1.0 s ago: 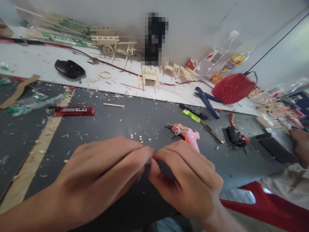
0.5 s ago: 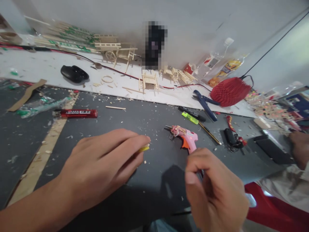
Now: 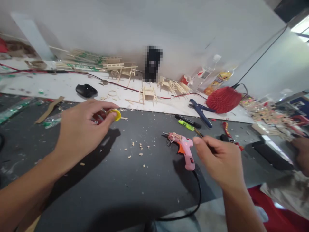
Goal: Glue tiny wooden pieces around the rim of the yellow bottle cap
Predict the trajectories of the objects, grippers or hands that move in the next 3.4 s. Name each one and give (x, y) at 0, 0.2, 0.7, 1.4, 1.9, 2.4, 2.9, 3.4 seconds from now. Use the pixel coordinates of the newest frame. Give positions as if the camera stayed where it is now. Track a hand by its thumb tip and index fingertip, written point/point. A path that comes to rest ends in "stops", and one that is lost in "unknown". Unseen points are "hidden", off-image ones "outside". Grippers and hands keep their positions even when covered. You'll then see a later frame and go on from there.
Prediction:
yellow bottle cap: (115, 115) (125, 124) (128, 133) (127, 134) (138, 147) (133, 139) (129, 134) (132, 137)
miniature wooden chair with long poles: (149, 94) (149, 94) (149, 94) (149, 94) (149, 94) (149, 94) (146, 95) (110, 89)
left hand: (115, 111)/(116, 110) (124, 120)/(125, 119) (129, 128)/(130, 129) (128, 128)/(125, 128) (140, 139)/(137, 140) (132, 133)/(132, 134) (126, 128)/(129, 130) (129, 131)/(130, 134)
right hand: (194, 138)/(201, 159) (181, 127)/(176, 121) (189, 149)/(199, 165) (188, 158)/(189, 159) (180, 154)/(175, 157) (194, 137)/(193, 148) (143, 91)/(148, 88) (109, 88)/(114, 82)

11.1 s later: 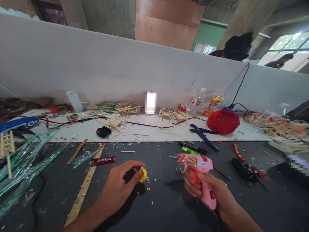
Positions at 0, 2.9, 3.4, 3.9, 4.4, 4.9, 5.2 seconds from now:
pink hot glue gun: (199, 169) hidden hidden (180, 162) stops
left hand: (144, 168)/(141, 169) (145, 166)/(147, 172) (143, 165)/(145, 169) (142, 163)/(140, 166) (142, 165)/(143, 167) (140, 167)/(143, 168) (142, 173)/(146, 174)

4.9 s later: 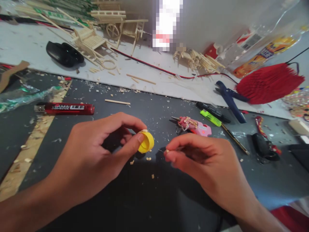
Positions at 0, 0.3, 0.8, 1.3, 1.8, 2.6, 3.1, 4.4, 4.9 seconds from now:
yellow bottle cap: (146, 142) (150, 152) (154, 157) (154, 161) (155, 158) (156, 163) (156, 166) (136, 131) (155, 167)
tiny wooden piece: (168, 151) (169, 152) (160, 153) (158, 155) (156, 154) (158, 158) (159, 161) hidden hidden
left hand: (139, 131)/(144, 133) (142, 141)/(148, 145) (147, 145)/(155, 155) (143, 148)/(157, 159) (140, 148)/(152, 158) (146, 150)/(158, 158) (153, 164)/(161, 161) (126, 122)/(129, 117) (143, 159)/(151, 164)
right hand: (162, 156)/(164, 156) (155, 168)/(167, 155) (148, 172)/(160, 155) (147, 171)/(157, 156) (151, 172)/(161, 156) (159, 161)/(160, 169) (148, 174)/(161, 172) (175, 150)/(174, 153) (164, 171)/(159, 179)

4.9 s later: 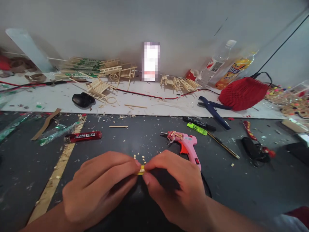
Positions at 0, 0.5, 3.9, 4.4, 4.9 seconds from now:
yellow bottle cap: (141, 170) (142, 171) (140, 158) (138, 155) (129, 142)
pink hot glue gun: (186, 142) (186, 142) hidden (189, 147) (178, 141)
left hand: (133, 166)/(140, 169) (129, 174)/(143, 177) (140, 148)/(143, 153) (139, 145)/(140, 148) (133, 139)/(127, 137)
right hand: (147, 173)/(143, 178) (146, 174)/(142, 185) unknown

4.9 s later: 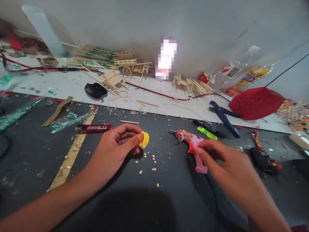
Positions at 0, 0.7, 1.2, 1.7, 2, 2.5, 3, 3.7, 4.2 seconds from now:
yellow bottle cap: (144, 140) (144, 142) (148, 148) (156, 163) (156, 162) (156, 165) (156, 165) (155, 165) (153, 160)
pink hot glue gun: (195, 144) (191, 139) stops
tiny wooden piece: hidden (154, 159) (162, 158) (160, 161) (160, 162) (159, 162) (158, 162) (157, 161) hidden
left hand: (149, 137)/(141, 134) (148, 139)/(141, 136) (147, 143)/(146, 139) (148, 155)/(154, 160) (145, 155)/(154, 162) (153, 161)/(158, 163) (153, 160)/(157, 164) (169, 163)/(163, 153) (148, 149)/(154, 153)
right hand: (193, 147)/(191, 152) (158, 154)/(152, 158) (165, 157)/(161, 162) (163, 164)/(161, 167) (162, 166)/(159, 168) (158, 165)/(156, 168) (164, 169)/(159, 170) (157, 167)/(156, 166) (163, 151)/(164, 160)

